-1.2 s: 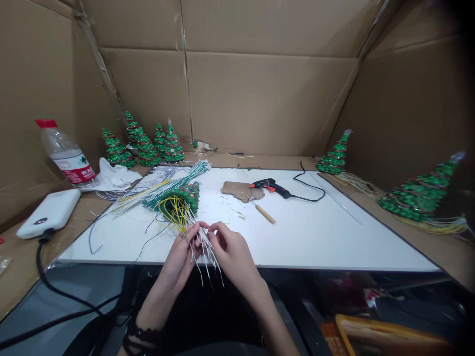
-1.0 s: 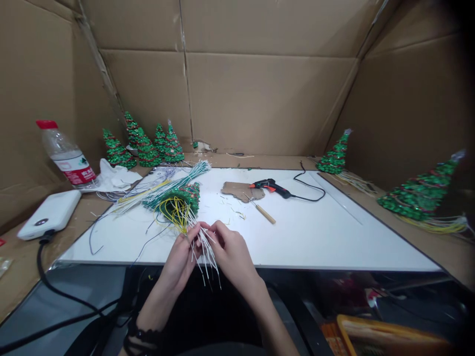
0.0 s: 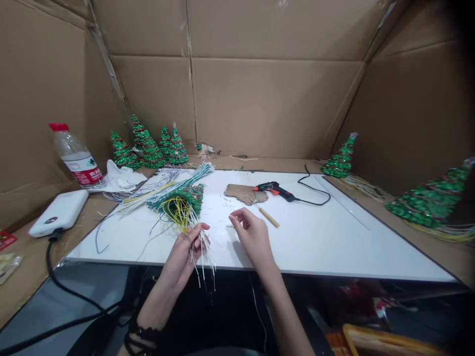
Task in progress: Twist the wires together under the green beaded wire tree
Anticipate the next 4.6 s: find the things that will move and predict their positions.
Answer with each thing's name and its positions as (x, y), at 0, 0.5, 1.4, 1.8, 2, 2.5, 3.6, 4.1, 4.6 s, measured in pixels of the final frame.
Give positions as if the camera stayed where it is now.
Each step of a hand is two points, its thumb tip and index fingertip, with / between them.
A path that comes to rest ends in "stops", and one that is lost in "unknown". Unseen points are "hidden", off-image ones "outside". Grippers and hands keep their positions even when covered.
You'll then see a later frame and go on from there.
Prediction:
left hand: (202, 224)/(207, 227) (203, 227)/(207, 227) (201, 225)/(206, 225) (201, 226)/(206, 226) (200, 225)/(206, 225) (198, 227)/(204, 226) (193, 230)/(198, 227) stops
right hand: (233, 217)/(232, 222) (225, 226)/(218, 231) (212, 245)/(207, 254) (217, 242)/(209, 252) (217, 243)/(208, 252) (213, 244)/(209, 256) (201, 252)/(205, 265) (196, 252)/(207, 264) (199, 249)/(207, 264)

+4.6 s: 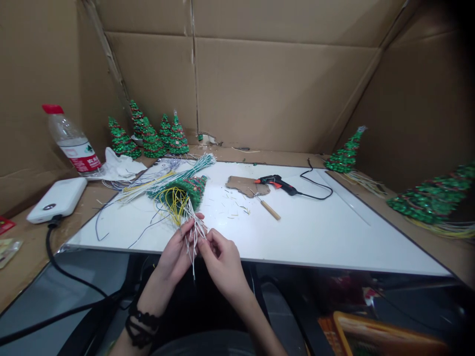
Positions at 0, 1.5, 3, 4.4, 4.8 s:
left hand: (195, 221)/(201, 217) (194, 220)/(199, 219) (195, 220)/(199, 219) (197, 221)/(196, 227) (199, 222)/(202, 224)
right hand: (200, 239)/(207, 254) (198, 250)/(200, 263) (199, 248)/(193, 258) (198, 254)/(201, 267) (214, 237)/(215, 258)

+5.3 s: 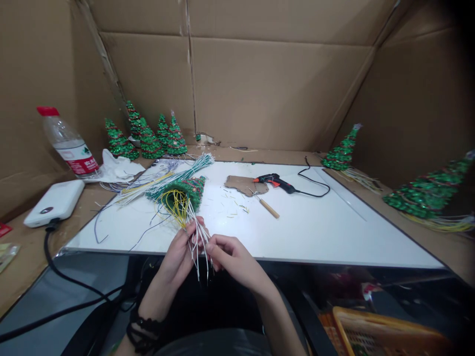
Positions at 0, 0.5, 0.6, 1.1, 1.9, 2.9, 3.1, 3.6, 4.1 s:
left hand: (198, 221)/(202, 223) (199, 221)/(203, 223) (199, 221)/(203, 223) (201, 221)/(204, 223) (202, 220)/(205, 224) (204, 220)/(208, 222) (205, 219)/(209, 222) stops
right hand: (204, 245)/(212, 262) (205, 248)/(210, 267) (205, 246)/(211, 265) (219, 239)/(221, 251) (210, 247)/(218, 261) (224, 235)/(232, 248) (228, 230)/(237, 244) (228, 224)/(233, 236) (217, 233)/(220, 244)

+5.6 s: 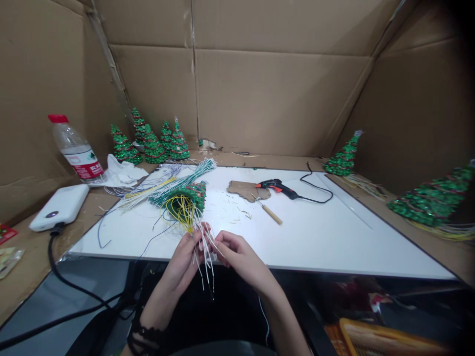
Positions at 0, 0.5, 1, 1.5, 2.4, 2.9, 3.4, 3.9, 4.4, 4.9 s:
left hand: (206, 228)/(209, 228) (203, 229)/(206, 229) (201, 228)/(206, 229) (199, 230)/(206, 232) (205, 229)/(207, 229) (206, 227)/(205, 224) (204, 224)/(203, 223) (213, 227)/(210, 228) (216, 227)/(210, 226) (217, 230)/(213, 226)
right hand: (211, 241)/(219, 255) (210, 242)/(215, 256) (211, 242)/(215, 256) (216, 245)/(220, 257) (216, 245)/(224, 259) (218, 249)/(227, 263) (222, 242)/(229, 254) (217, 231)/(219, 244) (215, 237)/(220, 249) (217, 238)/(221, 250)

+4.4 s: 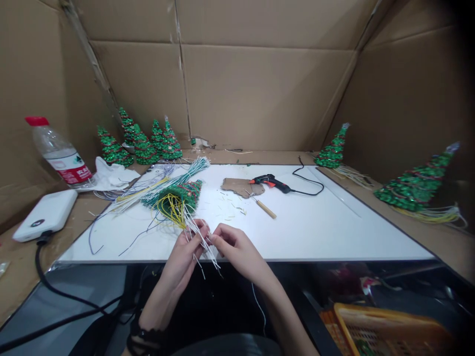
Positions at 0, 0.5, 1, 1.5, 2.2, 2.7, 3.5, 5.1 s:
left hand: (210, 226)/(204, 225) (211, 229)/(208, 225) (213, 228)/(210, 226) (212, 227)/(207, 225) (211, 228)/(212, 220) (210, 228)/(211, 218) (219, 232)/(217, 232) (203, 226)/(212, 230)
right hand: (209, 236)/(215, 248) (211, 237)/(216, 248) (212, 242)/(215, 248) (216, 238)/(215, 246) (223, 242)/(223, 251) (221, 243)/(220, 252) (221, 238)/(221, 249) (212, 239)/(213, 248)

